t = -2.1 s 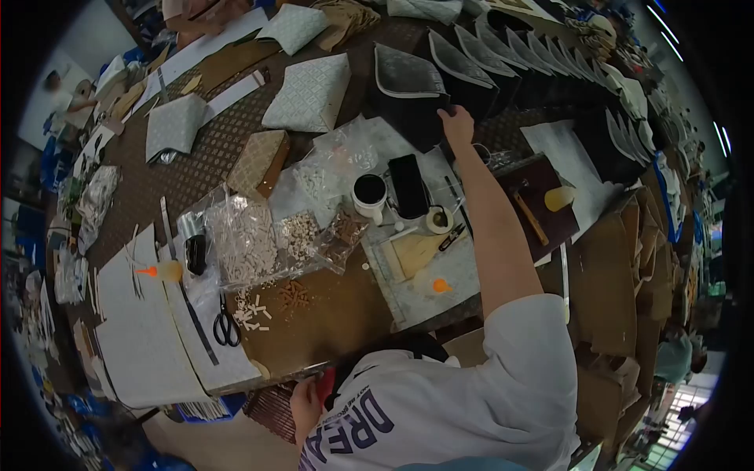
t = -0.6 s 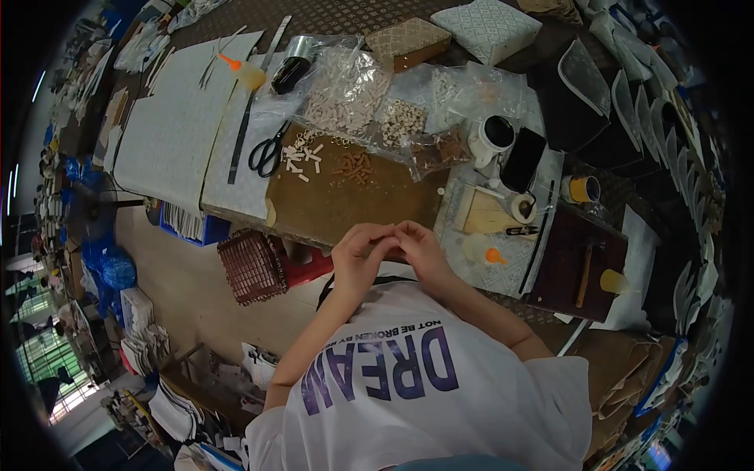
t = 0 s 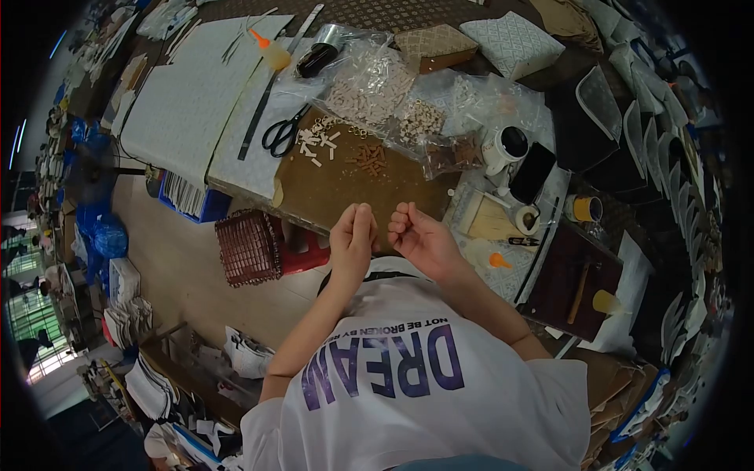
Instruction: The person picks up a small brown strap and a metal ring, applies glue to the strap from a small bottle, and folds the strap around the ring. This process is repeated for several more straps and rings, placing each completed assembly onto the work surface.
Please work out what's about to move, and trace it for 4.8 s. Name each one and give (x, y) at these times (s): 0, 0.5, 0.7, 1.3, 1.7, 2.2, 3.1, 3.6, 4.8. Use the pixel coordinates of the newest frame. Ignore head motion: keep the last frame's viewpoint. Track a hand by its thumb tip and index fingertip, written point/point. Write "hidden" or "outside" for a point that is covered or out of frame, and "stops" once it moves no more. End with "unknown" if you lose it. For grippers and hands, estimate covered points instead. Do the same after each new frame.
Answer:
left hand: (362, 207)/(368, 228) (410, 226)/(407, 234) (440, 255)/(433, 253) (321, 124)/(323, 111) (327, 124)/(331, 110) (326, 131)/(337, 119) (324, 134)/(330, 128) (336, 157)/(347, 144) (333, 197)/(341, 190)
right hand: (414, 202)/(409, 211) (476, 202)/(467, 222) (547, 243)/(531, 264) (385, 212)/(386, 201) (358, 139)/(367, 130) (345, 137)/(346, 125) (344, 149)/(343, 130) (379, 155)/(384, 148) (361, 206)/(358, 202)

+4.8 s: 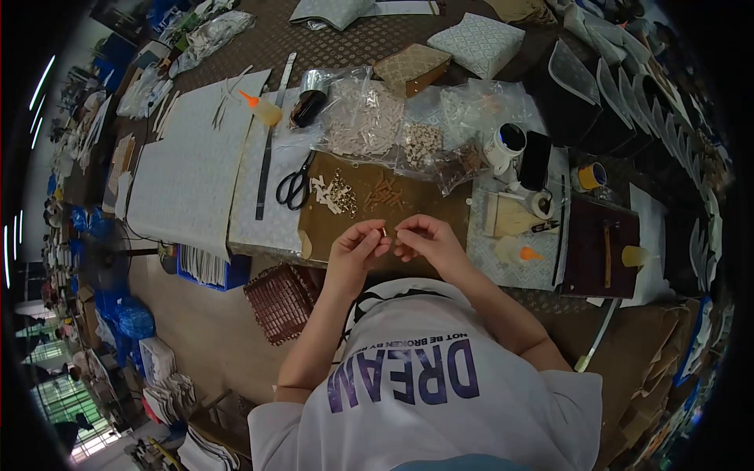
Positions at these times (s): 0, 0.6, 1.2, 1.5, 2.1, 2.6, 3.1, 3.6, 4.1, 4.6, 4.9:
small white glue bottle: hidden hidden (525, 189) (525, 189) (526, 190) (482, 237) (449, 238) (445, 238) (468, 226) (477, 224) (479, 217)
small metal ring: (384, 232) (413, 256) (414, 249) (395, 236) (371, 238) (426, 226) (408, 234) stops
small brown strap: (394, 237) (418, 256) (415, 248) (397, 236) (373, 237) (430, 226) (411, 233) (409, 233) (408, 233) (409, 236) (403, 236)
left hand: (374, 232)/(379, 224) (404, 258)/(409, 246) (409, 251)/(412, 240) (389, 238)/(390, 230) (362, 239)/(362, 229) (415, 224)/(420, 215) (400, 233)/(405, 224) unknown
right hand: (404, 234)/(398, 231) (428, 256)/(424, 249) (422, 251)/(421, 248) (471, 218)/(477, 212) (517, 188)/(527, 188) (468, 250)/(473, 223) (451, 250)/(447, 229) (452, 253)/(444, 233) (463, 239)/(463, 215) (475, 235)/(473, 214) (470, 225)/(473, 211)

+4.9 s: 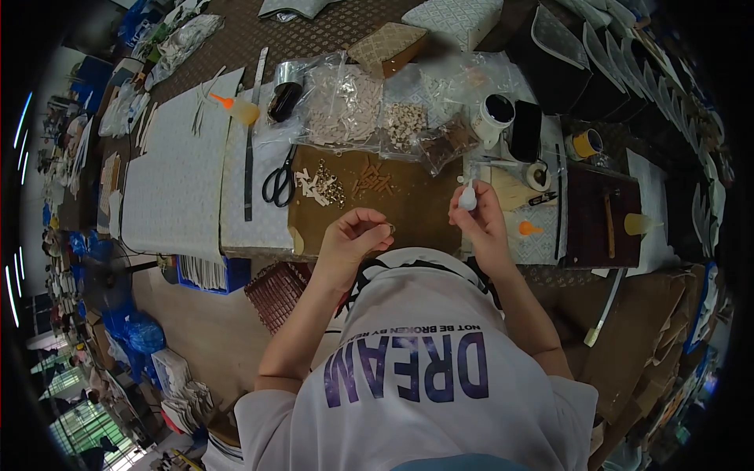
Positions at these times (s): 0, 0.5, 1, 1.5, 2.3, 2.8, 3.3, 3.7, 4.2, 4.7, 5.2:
small white glue bottle: (468, 199) (400, 196) (393, 195) (479, 232) (513, 252) (490, 240) (489, 233) (484, 233) (475, 239) (452, 223) (435, 229)
small metal ring: (391, 228) (335, 241) (328, 243) (394, 244) (404, 230) (380, 239) (378, 234) (394, 220) (396, 208) stops
small brown strap: (389, 226) (332, 239) (325, 241) (392, 242) (402, 228) (378, 238) (376, 233) (391, 219) (395, 210) stops
small metal ring: hidden hidden hidden hidden hidden hidden hidden hidden (339, 201) (364, 208) (383, 233)
small brown strap: hidden hidden (388, 192) (451, 228) (477, 237) (454, 224) (454, 219) (452, 217) (445, 226) (414, 218) (391, 231)
left hand: (382, 229)/(380, 220) (325, 240)/(311, 246) (319, 245)/(306, 251) (388, 247)/(381, 244) (400, 230)/(388, 231) (375, 241)/(368, 244) (373, 237)/(364, 239) (390, 218)/(388, 218) (341, 203)/(338, 202) (357, 210)/(361, 201) (374, 234)/(381, 222)
right hand: (459, 208)/(461, 192) (391, 193)/(400, 187) (390, 194)/(396, 191) (451, 232)/(456, 224) (481, 244)/(482, 236) (460, 232)/(458, 226) (460, 226)/(459, 217) (457, 225)/(457, 218) (453, 229)/(451, 225) (424, 218)/(420, 211) (405, 229)/(399, 224)

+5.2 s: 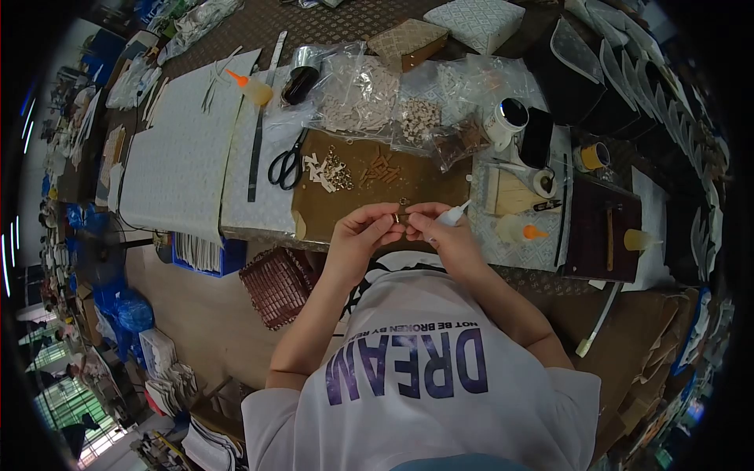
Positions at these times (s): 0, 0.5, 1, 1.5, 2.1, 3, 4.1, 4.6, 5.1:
small white glue bottle: (451, 217) (452, 232) (421, 222) (380, 226) (374, 224) (392, 213) (454, 206) (467, 199) (427, 182)
small metal ring: (395, 219) (409, 222) (382, 226) (346, 233) (351, 231) (352, 240) (361, 248) (359, 247) (341, 245)
small brown strap: (403, 218) (411, 221) (384, 225) (348, 231) (353, 229) (352, 237) (358, 247) (357, 245) (338, 244)
left hand: (386, 219)/(393, 208) (398, 227)/(403, 217) (372, 231)/(373, 220) (331, 235)/(336, 225) (337, 232)/(342, 222) (339, 242)/(340, 233) (351, 245)/(333, 246) (352, 244)/(333, 247) (335, 246)/(317, 253)
right hand: (417, 217)/(411, 211) (417, 229)/(420, 222) (394, 229)/(400, 212) (382, 237)/(371, 213) (385, 233)/(370, 213) (390, 222)/(385, 204) (424, 200)/(421, 195) (447, 185)/(445, 184) (413, 177)/(415, 173)

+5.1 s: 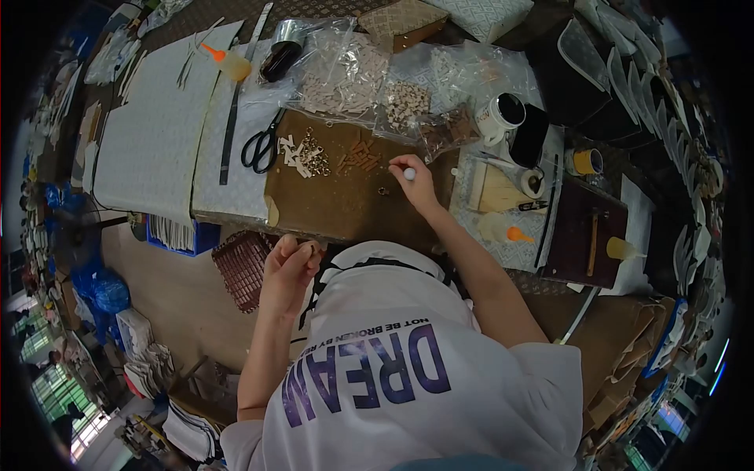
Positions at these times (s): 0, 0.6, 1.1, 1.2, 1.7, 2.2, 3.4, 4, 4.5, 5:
small white glue bottle: (410, 174) (391, 160) (450, 210) (456, 219) (456, 224) (433, 210) (422, 209) (405, 221) (409, 219) (411, 218)
small metal ring: (313, 246) (295, 240) (355, 220) (361, 211) (352, 211) hidden hidden hidden hidden hidden
small brown strap: (311, 245) (293, 238) (353, 219) (359, 211) (351, 212) hidden hidden hidden hidden hidden
small metal ring: hidden hidden hidden hidden (327, 166) (371, 203) (376, 212) (364, 215) stops
small brown strap: hidden (379, 160) (417, 200) (420, 209) (416, 208) (385, 203) (378, 211) (366, 213) stops
left hand: (307, 249)/(287, 257) (291, 245)/(275, 254) (350, 225)/(350, 218) (358, 212)/(357, 207) (329, 172)/(324, 169) (362, 202)/(369, 193) (366, 215)/(368, 203) (352, 217)/(356, 204) (346, 215)/(353, 204) unknown
right hand: (395, 169)/(397, 164) (382, 160)/(383, 156) (422, 201)/(421, 193) (428, 211)/(426, 202) (426, 213)/(424, 206) (399, 206)/(397, 199) (405, 217)/(415, 202) (405, 235)/(401, 205) stops

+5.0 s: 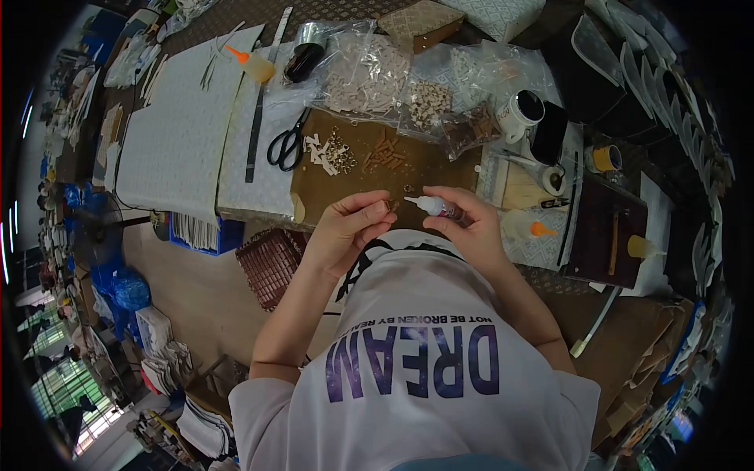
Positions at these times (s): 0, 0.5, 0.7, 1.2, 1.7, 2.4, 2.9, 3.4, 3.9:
small white glue bottle: (438, 207) (430, 210) (429, 209) (428, 210) (441, 209) (429, 216) (457, 188) stops
right hand: (428, 224)/(427, 192) (428, 221)/(425, 194) (428, 222)/(423, 193) (427, 224)/(424, 191) (432, 224)/(431, 193) (423, 232)/(418, 205) (449, 199)/(447, 177) stops

